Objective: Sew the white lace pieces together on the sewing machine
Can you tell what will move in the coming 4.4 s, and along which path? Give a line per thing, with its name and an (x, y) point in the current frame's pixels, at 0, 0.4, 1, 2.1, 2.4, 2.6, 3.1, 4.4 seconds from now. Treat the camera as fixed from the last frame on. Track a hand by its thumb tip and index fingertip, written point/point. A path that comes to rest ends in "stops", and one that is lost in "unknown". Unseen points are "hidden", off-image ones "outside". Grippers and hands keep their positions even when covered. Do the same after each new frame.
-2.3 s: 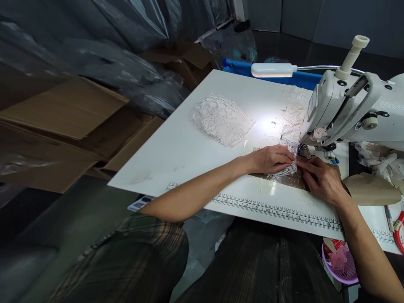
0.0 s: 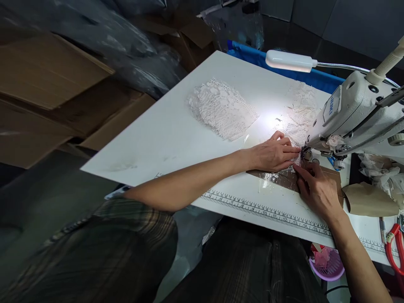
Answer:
white lace piece: (288, 155) (289, 153) (289, 150) (289, 146) (291, 149) (290, 145) (292, 144) (292, 140)
left hand: (294, 161)/(298, 160) (294, 161)/(298, 160) (294, 160)/(299, 159) (297, 155)/(296, 154) (296, 148)/(294, 150) (297, 158)/(294, 160) (295, 165)/(298, 163) (293, 166)/(294, 163)
right hand: (301, 176)/(293, 166) (302, 176)/(293, 166) (303, 174)/(293, 165) (310, 169)/(302, 157) (314, 168)/(309, 158) (314, 168)/(309, 160) (312, 170)/(307, 164) (305, 173)/(298, 161)

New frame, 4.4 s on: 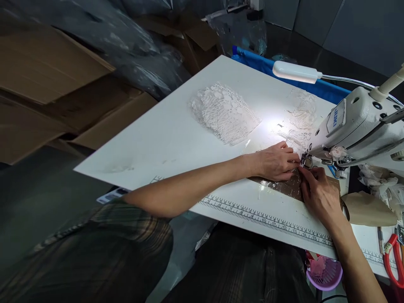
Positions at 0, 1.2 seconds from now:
left hand: (293, 172)/(294, 169) (296, 164)/(297, 150)
right hand: (305, 180)/(298, 168) (313, 179)/(309, 171)

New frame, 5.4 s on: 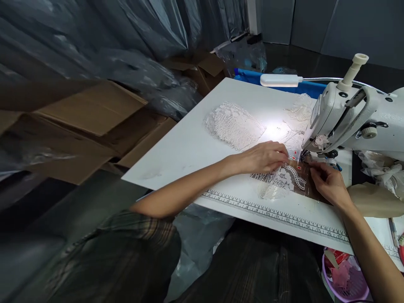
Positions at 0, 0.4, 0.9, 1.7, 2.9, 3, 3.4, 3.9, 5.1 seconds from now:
white lace piece: (276, 177) (278, 182) (277, 178) (276, 179) (282, 167) stops
left hand: (282, 163)/(288, 164) (291, 178)/(290, 178) (292, 174)/(296, 171) (283, 169)/(280, 170) (288, 164)/(289, 168) (288, 168)/(289, 170) (289, 169)/(288, 172) (289, 171)/(292, 172) (289, 173)/(290, 175)

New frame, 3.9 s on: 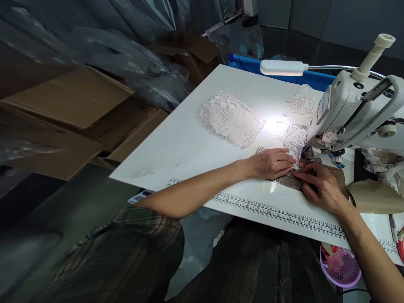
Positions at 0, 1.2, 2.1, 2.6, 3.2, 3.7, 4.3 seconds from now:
white lace piece: (285, 164) (285, 164) (286, 162) (287, 162) (290, 153) stops
left hand: (290, 168)/(293, 168) (290, 169)/(290, 171) (293, 166)/(292, 158) (293, 173)/(296, 161) (295, 165)/(298, 162) (296, 162)/(301, 160) (295, 163)/(301, 160)
right hand: (303, 180)/(290, 175) (311, 170)/(302, 158) (305, 178)/(293, 171) (305, 179)/(291, 171) (305, 177)/(294, 168) stops

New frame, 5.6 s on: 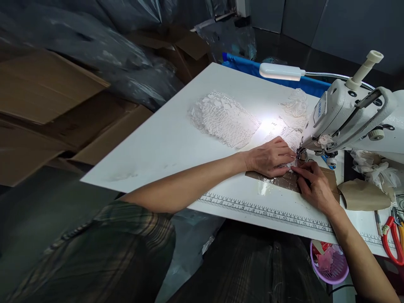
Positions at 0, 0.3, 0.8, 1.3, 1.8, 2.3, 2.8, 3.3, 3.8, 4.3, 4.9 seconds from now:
white lace piece: (285, 156) (286, 155) (285, 155) (286, 154) (287, 153) (287, 146) (287, 147) (288, 147) (288, 144) stops
left hand: (288, 168)/(293, 165) (289, 170)/(290, 167) (288, 171)/(291, 164) (292, 167)/(289, 159) (288, 165)/(291, 161) (292, 156)/(292, 160) (291, 158)/(291, 162) (291, 159)/(291, 163) (289, 162)/(289, 163) (288, 164)/(292, 160) (289, 163)/(296, 155)
right hand: (300, 176)/(289, 169) (299, 176)/(288, 169) (299, 175)/(289, 166) (300, 170)/(292, 160) (310, 170)/(302, 160) (308, 170)/(301, 163) (307, 170)/(300, 163) (301, 174)/(292, 163) (301, 172)/(293, 161) (301, 169)/(295, 161) (312, 167)/(308, 161)

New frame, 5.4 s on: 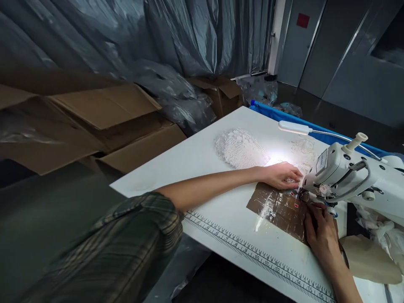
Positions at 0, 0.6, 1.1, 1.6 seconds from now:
white lace piece: hidden (240, 148) (246, 158) (268, 179)
left hand: (299, 185)/(302, 184) (298, 172)/(302, 166) (251, 157)/(250, 160) (268, 178)/(265, 180)
right hand: (307, 213)/(304, 203) (307, 212)/(304, 204) (310, 212)/(310, 203) (315, 209)/(318, 202)

